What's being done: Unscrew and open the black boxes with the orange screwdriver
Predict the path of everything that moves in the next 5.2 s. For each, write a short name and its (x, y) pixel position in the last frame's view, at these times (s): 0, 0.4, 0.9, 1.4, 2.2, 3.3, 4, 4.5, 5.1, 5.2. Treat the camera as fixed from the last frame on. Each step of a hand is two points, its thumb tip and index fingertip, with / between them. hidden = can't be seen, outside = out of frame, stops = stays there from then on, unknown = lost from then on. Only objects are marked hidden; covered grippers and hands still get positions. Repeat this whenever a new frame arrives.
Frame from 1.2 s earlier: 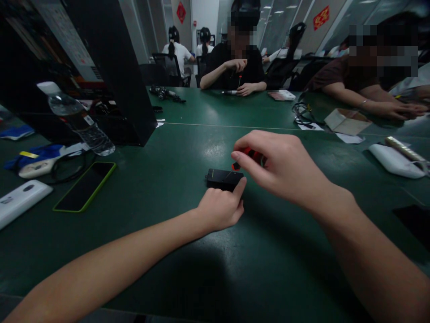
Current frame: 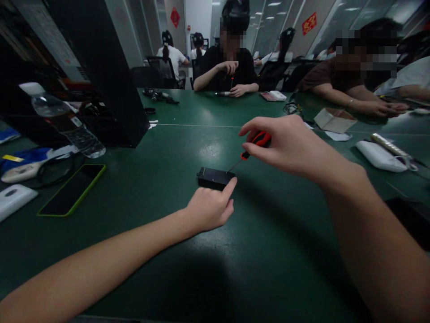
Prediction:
right hand: (246, 146)/(238, 139) (245, 144)/(240, 137) (239, 140)/(241, 138) (246, 132)/(255, 136) (250, 129)/(263, 138) (250, 153)/(243, 150) (245, 155)/(229, 142) (242, 153)/(234, 144) (239, 152)/(232, 130) (239, 154)/(230, 126)

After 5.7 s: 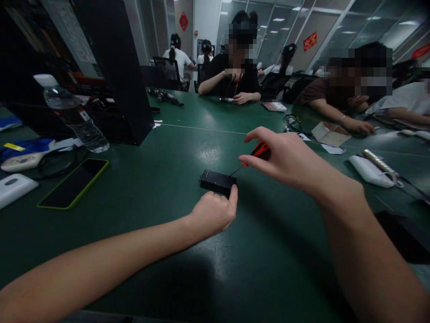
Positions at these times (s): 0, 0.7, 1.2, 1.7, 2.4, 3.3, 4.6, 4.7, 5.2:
orange and black screwdriver: (251, 159) (247, 158) (251, 161) (297, 170) (288, 189) (288, 191) (282, 189) (284, 195) (276, 209)
left hand: (233, 209)/(236, 187) (233, 209)/(236, 187) (233, 210)/(236, 188) (234, 202)/(237, 178) (234, 201)/(236, 188) (234, 201)/(233, 187) (236, 196)/(233, 186) stops
right hand: (243, 159)/(244, 144) (243, 157)/(235, 141) (246, 144)/(247, 157) (347, 146)/(300, 174) (324, 168)/(290, 194) (307, 177)/(293, 203) (319, 169)/(296, 193) (319, 178)/(298, 200) (287, 209)/(275, 208)

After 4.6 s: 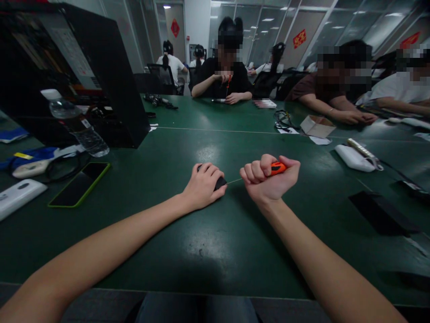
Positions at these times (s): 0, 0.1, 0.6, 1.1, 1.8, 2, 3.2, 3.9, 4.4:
orange and black screwdriver: (259, 174) (262, 180) (260, 194) (248, 200) (226, 165) (233, 164) (241, 180) (244, 183) (238, 183)
black box with green circuit board: (214, 180) (214, 181) (212, 180) (206, 180) stops
black box lid: (214, 178) (215, 178) (213, 177) (207, 177) stops
left hand: (226, 187)/(223, 179) (227, 187)/(223, 179) (227, 188)/(222, 178) (217, 190)/(217, 176) (217, 191)/(215, 177) (218, 191)/(216, 177) (206, 184)/(206, 172) (206, 187)/(206, 175) (206, 187)/(206, 173)
right hand: (285, 154)/(271, 177) (288, 162)/(273, 183) (267, 193)/(259, 194) (254, 206)/(247, 196) (226, 168)/(227, 170) (231, 167)/(234, 170) (236, 183)/(235, 180) (234, 187)/(244, 191) (230, 187)/(236, 188)

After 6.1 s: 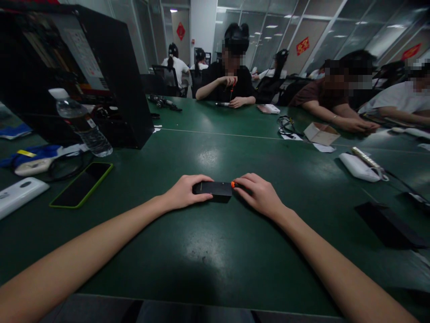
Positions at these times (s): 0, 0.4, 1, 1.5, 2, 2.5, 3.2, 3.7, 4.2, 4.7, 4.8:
orange and black screwdriver: (238, 185) (238, 184) (238, 178) (234, 181) (230, 183) (232, 182) (240, 205) (237, 206) (244, 208) (250, 201) (250, 202)
right hand: (237, 189)/(233, 183) (236, 189)/(231, 185) (238, 180)/(232, 174) (232, 185)/(227, 179) (231, 186)/(223, 181) (231, 185)/(225, 182) (242, 207)/(228, 196) (238, 210)/(228, 198) (243, 212)/(234, 201) (246, 206)/(245, 204) (246, 206)/(245, 203)

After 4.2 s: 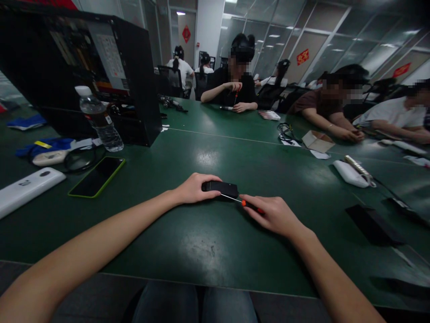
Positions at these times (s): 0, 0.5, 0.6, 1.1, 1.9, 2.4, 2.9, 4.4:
orange and black screwdriver: (249, 205) (255, 200) (256, 201) (255, 200) (253, 194) (249, 191) (247, 194) (246, 198)
black box lid: (221, 187) (221, 187) (221, 187) (222, 187) (214, 167) (213, 167) (213, 169) (223, 176)
left hand: (221, 195)/(223, 184) (221, 195)/(222, 183) (221, 195)/(222, 183) (221, 194)/(223, 182) (211, 164)/(210, 175) (211, 164)/(203, 180) (210, 170)/(204, 176) (213, 170)/(212, 177)
right hand: (248, 209)/(239, 198) (250, 203)/(248, 201) (250, 203)/(248, 201) (250, 202)/(248, 200) (250, 198)/(248, 195) (249, 195)/(248, 190) (247, 198)/(245, 191) (235, 177)/(236, 184)

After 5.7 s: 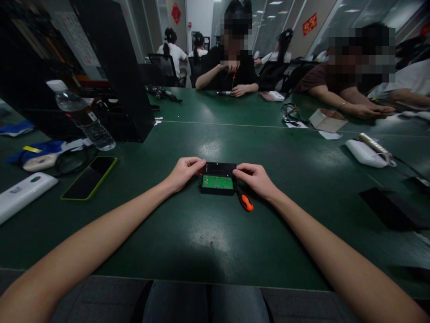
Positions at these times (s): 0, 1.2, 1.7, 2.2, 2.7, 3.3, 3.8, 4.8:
black box with green circuit board: (217, 184) (217, 184) (217, 184) (217, 184) (217, 184) (217, 184) (243, 170) (348, 169)
black box lid: (220, 169) (220, 170) (219, 172) (219, 172) (218, 171) (218, 167) (213, 162) (221, 176)
left hand: (207, 162)/(208, 167) (207, 163)/(207, 168) (207, 165)/(207, 169) (208, 164)/(209, 167) (209, 162)/(208, 169) (208, 167)/(210, 163) (207, 163)/(207, 159) (212, 172)/(210, 172)
right hand: (233, 172)/(232, 175) (233, 174)/(234, 178) (232, 175)/(234, 180) (232, 173)/(234, 180) (232, 172)/(233, 181) (237, 169)/(229, 174) (241, 176)/(243, 160) (245, 159)/(235, 157)

